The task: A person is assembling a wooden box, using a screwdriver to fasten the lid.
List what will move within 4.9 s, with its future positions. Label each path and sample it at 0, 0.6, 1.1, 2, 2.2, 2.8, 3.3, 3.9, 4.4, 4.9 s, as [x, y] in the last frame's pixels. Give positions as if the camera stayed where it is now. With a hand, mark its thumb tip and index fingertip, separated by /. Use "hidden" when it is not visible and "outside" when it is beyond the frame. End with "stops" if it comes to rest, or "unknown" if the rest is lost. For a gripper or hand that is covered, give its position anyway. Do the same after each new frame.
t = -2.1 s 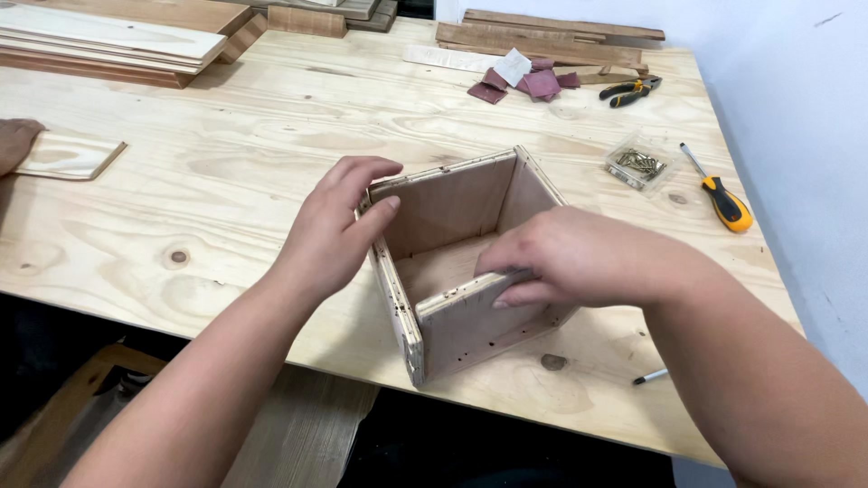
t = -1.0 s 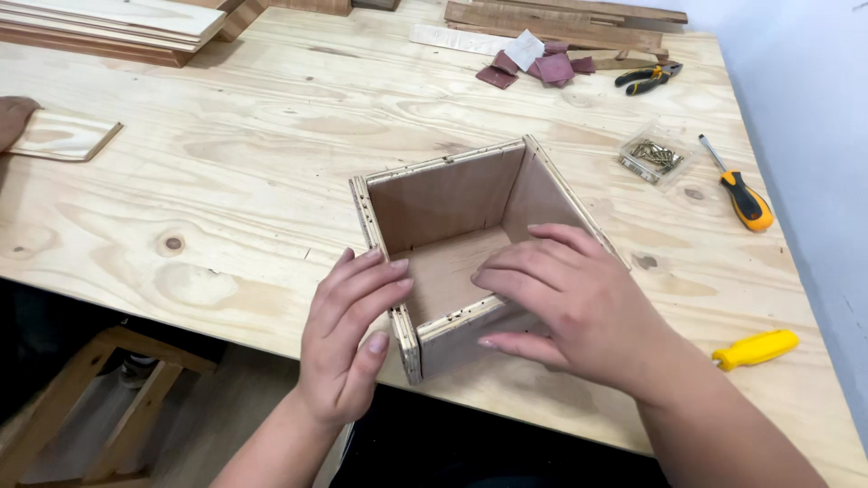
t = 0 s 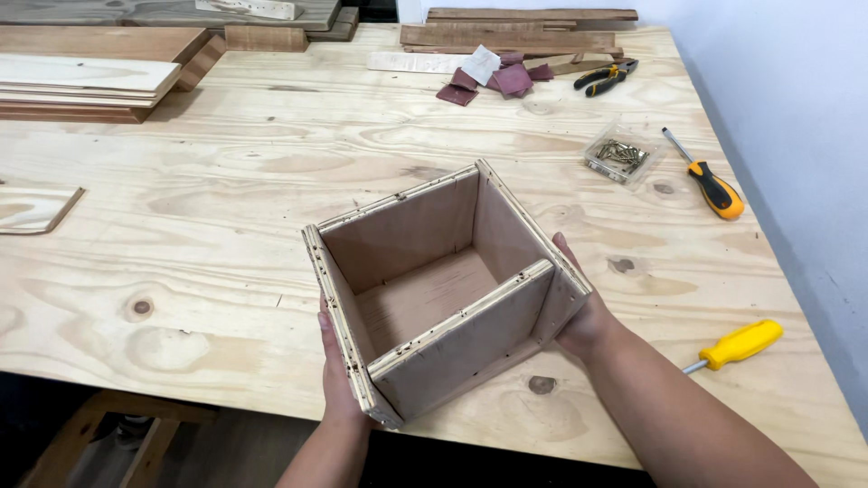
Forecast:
open plywood box: [437, 278] [476, 251] [501, 241] stops
square plywood panel: [461, 342] [486, 312] [500, 304] [517, 323] [520, 325] [528, 328] [517, 318] [514, 318] [514, 318] [511, 326]
left hand: [318, 313]/[331, 297] [369, 241]/[397, 267] [384, 164]/[432, 179] [391, 178]/[418, 227] [393, 178]/[402, 227] [392, 178]/[407, 229] [392, 176]/[433, 217] [391, 176]/[425, 224] [390, 177]/[426, 219] [390, 175]/[434, 215]
right hand: [567, 234]/[506, 243] [600, 212]/[539, 215] [505, 303]/[495, 253] [522, 320]/[526, 302] [531, 322]/[536, 299] [571, 318]/[601, 306] [569, 314]/[573, 289] [550, 304]/[560, 292] [553, 305]/[563, 296] [534, 321]/[537, 309]

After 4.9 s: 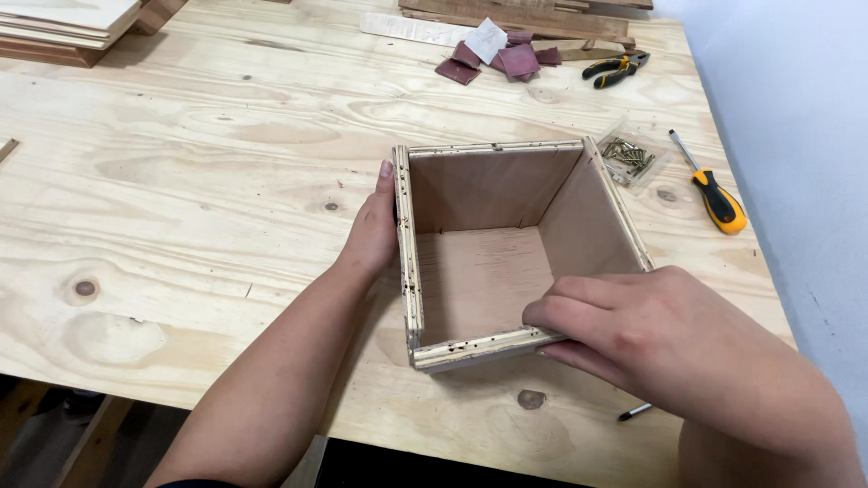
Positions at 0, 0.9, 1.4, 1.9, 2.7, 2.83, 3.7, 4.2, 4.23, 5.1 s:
open plywood box: [507, 241] [507, 242] [503, 249] [486, 247] [483, 235] [485, 233] [488, 244] stops
square plywood panel: [513, 346] [509, 344] [639, 253] [829, 121] [570, 265] [574, 283] [516, 320] [515, 329] [515, 328] [522, 331]
left hand: [385, 161]/[430, 208] [385, 162]/[426, 213] [392, 151]/[413, 183] [384, 159]/[389, 180] stops

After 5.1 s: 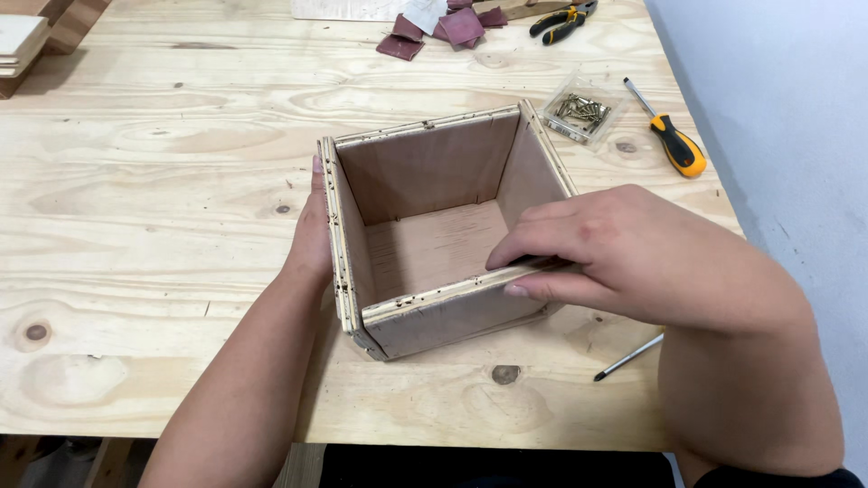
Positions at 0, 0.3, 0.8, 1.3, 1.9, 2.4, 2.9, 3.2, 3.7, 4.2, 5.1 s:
right hand: [513, 289]/[499, 279] [516, 290]/[500, 271] [516, 292]/[519, 281] [526, 297]/[527, 282] [530, 302]/[525, 274] [578, 254]/[588, 235] [492, 311]/[491, 287] [488, 307]/[484, 288] [487, 306]/[483, 288] [486, 308]/[485, 289] [507, 318]/[493, 279]

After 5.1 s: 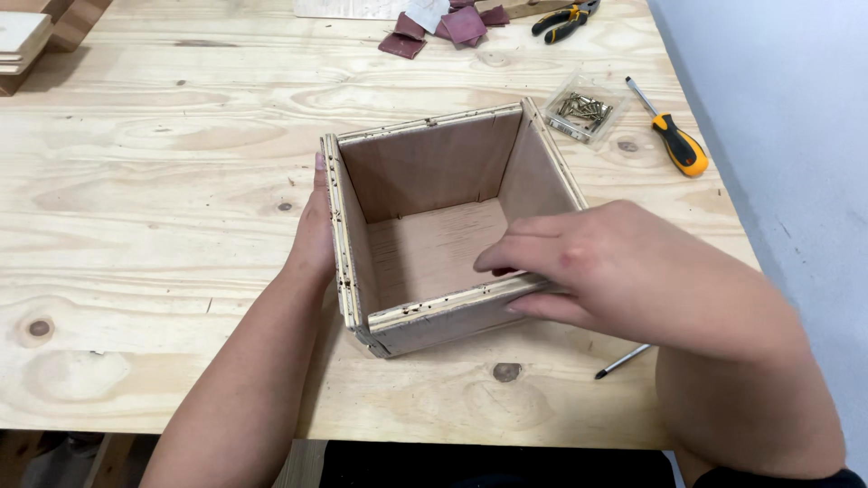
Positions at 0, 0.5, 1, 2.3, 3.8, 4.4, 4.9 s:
left hand: [317, 154]/[346, 172] [317, 153]/[342, 177] [317, 154]/[346, 174] [318, 153]/[340, 176] [317, 152]/[342, 175] [317, 153]/[342, 173] [278, 212]/[291, 148]
right hand: [511, 315]/[496, 275] [581, 274]/[562, 255] [550, 285]/[542, 268] [529, 290]/[526, 270] stops

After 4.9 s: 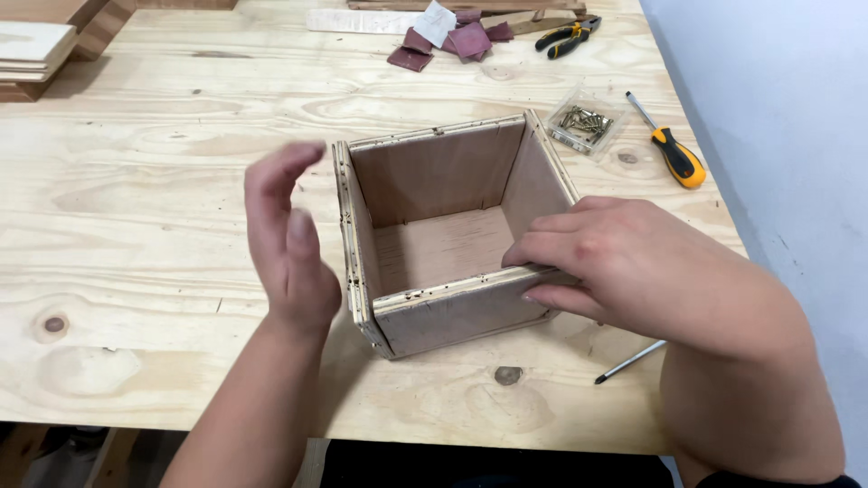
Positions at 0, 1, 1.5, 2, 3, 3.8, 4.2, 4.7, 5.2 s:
open plywood box: [450, 226] [450, 226] [429, 218] [422, 202] [414, 203] [403, 212] stops
square plywood panel: [468, 309] [495, 326] [457, 297] [428, 287] [415, 287] [424, 294] [414, 293] [415, 286] [423, 282]
left hand: [296, 213]/[308, 155] [426, 323]/[445, 321] [386, 284]/[397, 283] [337, 277]/[348, 274] [328, 274]/[337, 263] [345, 277]/[345, 274] [340, 284]/[350, 277] [345, 291]/[349, 281] [347, 273]/[348, 273]
right hand: [530, 297]/[525, 272] [580, 330]/[574, 300] [519, 305]/[543, 283] [507, 311]/[520, 300] [500, 315]/[514, 303] [530, 292]/[544, 287] [594, 138]/[594, 139] [589, 137]/[575, 146] [557, 185]/[557, 177]

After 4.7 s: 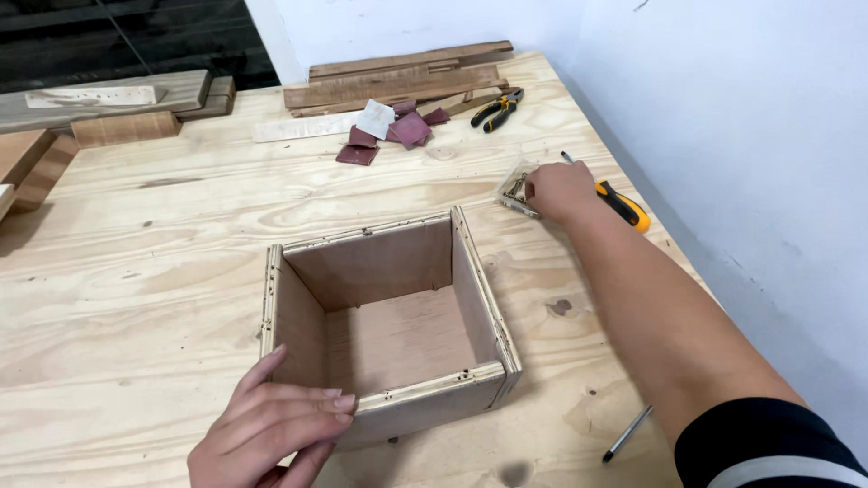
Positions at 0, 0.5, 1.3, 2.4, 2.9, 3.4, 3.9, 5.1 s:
open plywood box: [385, 323] [385, 323] [385, 323] [391, 299] [422, 344] [502, 267] [484, 298] [476, 314]
square plywood panel: [414, 407] [420, 399] [431, 401] [404, 382] [398, 323] [316, 295] [221, 344] [517, 387]
small metal screw: hidden [523, 254] [524, 334] hidden hidden hidden hidden hidden
left hand: [342, 429]/[345, 419] [341, 411]/[343, 410] [348, 406]/[353, 409] [348, 401]/[334, 389] [331, 386]/[331, 392] [270, 384]/[267, 385] [199, 445]/[196, 455] [461, 405]/[455, 382]
right hand: [544, 196]/[533, 205] [527, 264]/[525, 255] [536, 343]/[520, 349] [495, 364]/[517, 357] [444, 223]/[492, 229] [534, 147]/[566, 141] [405, 318]/[411, 325] [555, 389]/[594, 393]

